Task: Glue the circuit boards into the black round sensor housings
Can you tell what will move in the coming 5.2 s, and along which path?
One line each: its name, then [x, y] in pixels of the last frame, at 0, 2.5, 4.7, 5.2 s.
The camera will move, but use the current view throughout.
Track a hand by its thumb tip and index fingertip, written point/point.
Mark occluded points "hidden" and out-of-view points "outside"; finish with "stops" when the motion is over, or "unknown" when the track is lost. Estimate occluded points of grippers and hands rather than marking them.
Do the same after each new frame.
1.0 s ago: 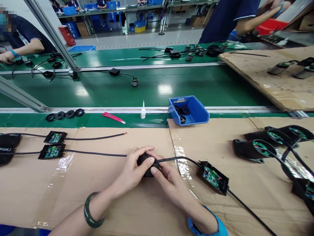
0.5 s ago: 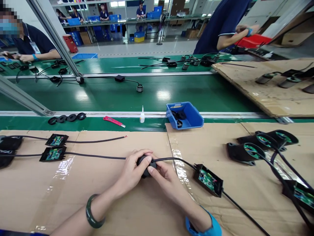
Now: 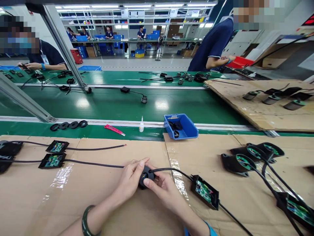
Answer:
black round sensor housing with cable and control box: [146, 177] [150, 184] hidden hidden
black round sensor housing with cable and control box: [237, 163] [237, 163] [240, 161] [168, 178]
left hand: [142, 161]/[149, 160] [149, 169]/[150, 166] unknown
right hand: [144, 180]/[138, 169] [146, 177]/[142, 174] [235, 158]/[235, 150] [191, 202]/[183, 173]

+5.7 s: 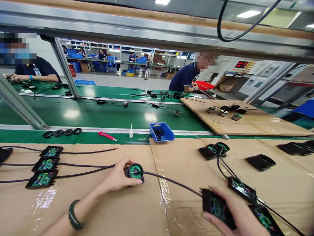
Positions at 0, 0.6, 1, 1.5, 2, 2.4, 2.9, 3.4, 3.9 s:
black round sensor housing with cable and control box: [134, 172] [119, 168] [118, 165] [125, 171] [127, 173] [127, 174] [127, 174] [127, 172] [130, 174]
small white glue bottle: [131, 132] [131, 132] [139, 137] [158, 167] [152, 171] [146, 172] [147, 174] [153, 176] [152, 178]
left hand: [142, 184]/[137, 168] [126, 160]/[126, 164] [130, 176]/[130, 165] [138, 192]/[134, 170] [136, 194]/[134, 172] [136, 191]/[134, 171] [136, 192]/[134, 171] [135, 190]/[135, 168] [140, 192]/[136, 175]

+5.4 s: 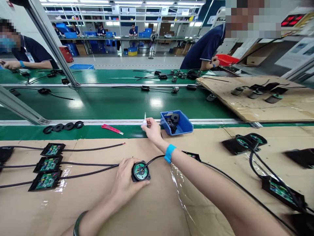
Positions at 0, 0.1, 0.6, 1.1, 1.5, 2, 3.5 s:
black ring-shaped cap: hidden hidden hidden [152, 137] [121, 140] [123, 160] [141, 164]
left hand: [147, 181]/[142, 165] [144, 179]/[141, 162] [143, 180]/[147, 164] [143, 153]/[142, 141] [125, 137]/[126, 137] [132, 165]/[127, 150] [152, 176]/[146, 160]
right hand: [141, 122]/[142, 121] [139, 122]/[141, 120] [169, 126]/[172, 126] [157, 135]/[154, 133] [144, 123]/[148, 120] [141, 128]/[142, 124] [156, 164]/[151, 166]

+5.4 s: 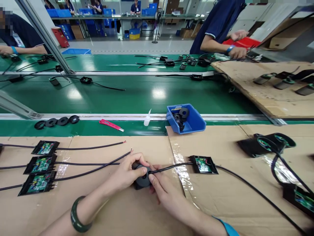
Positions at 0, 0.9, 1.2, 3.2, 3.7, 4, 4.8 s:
black round sensor housing with cable and control box: [142, 177] [140, 179] [140, 178] [141, 173] [138, 140] stops
black round sensor housing with cable and control box: [256, 146] [256, 146] [256, 146] [256, 146] [256, 146] [244, 153] [215, 168]
black ring-shaped cap: [142, 174] [140, 178] [140, 176] [140, 171] [138, 136] [137, 135] [136, 138]
left hand: [148, 170]/[145, 168] [146, 165]/[147, 169] [143, 176]/[147, 169] [143, 181]/[147, 175] [139, 143]/[141, 144] [140, 142]/[137, 140] [268, 224]/[230, 161]
right hand: [146, 173]/[141, 170] [139, 181]/[142, 174] [140, 181]/[142, 174] [211, 171]/[206, 160] [202, 153]/[198, 147] [240, 137]/[243, 128] [261, 198]/[258, 178]

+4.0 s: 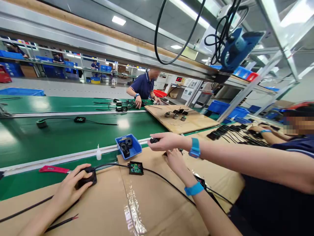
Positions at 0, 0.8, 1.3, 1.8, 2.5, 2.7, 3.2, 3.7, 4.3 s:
black round sensor housing with cable and control box: [166, 163] [153, 182] [114, 214] outside outside outside outside outside outside
small white glue bottle: [99, 153] [99, 153] [99, 153] [99, 153] [106, 160] [113, 204] [128, 218] [125, 230] outside
left hand: [89, 181]/[88, 179] [162, 207]/[148, 172] [117, 233]/[117, 206] [73, 226]/[79, 222] [77, 234]/outside [81, 234]/outside outside/[92, 234] outside outside
right hand: [160, 153]/[161, 147] [162, 191]/[154, 177] outside [114, 191]/[117, 185] [103, 161]/[98, 156] [111, 204]/[105, 195] [126, 219]/[127, 207] [120, 229]/[119, 224] outside

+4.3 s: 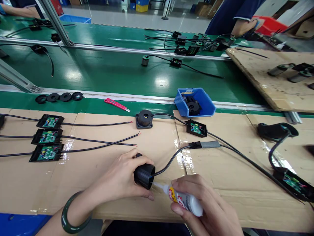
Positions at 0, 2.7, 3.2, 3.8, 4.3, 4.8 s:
black round sensor housing with cable and control box: [144, 175] [149, 171] stops
small white glue bottle: [183, 199] [201, 204] [179, 194] [179, 194] [182, 196] [192, 195]
left hand: [154, 202]/[154, 169] [161, 200]/[153, 164] [160, 200]/[153, 165] [159, 200]/[152, 165] stops
right hand: [177, 203]/[172, 191] [186, 202]/[192, 192] [176, 193]/[173, 185] [175, 192]/[172, 183] [175, 195]/[176, 187] [186, 189]/[188, 183]

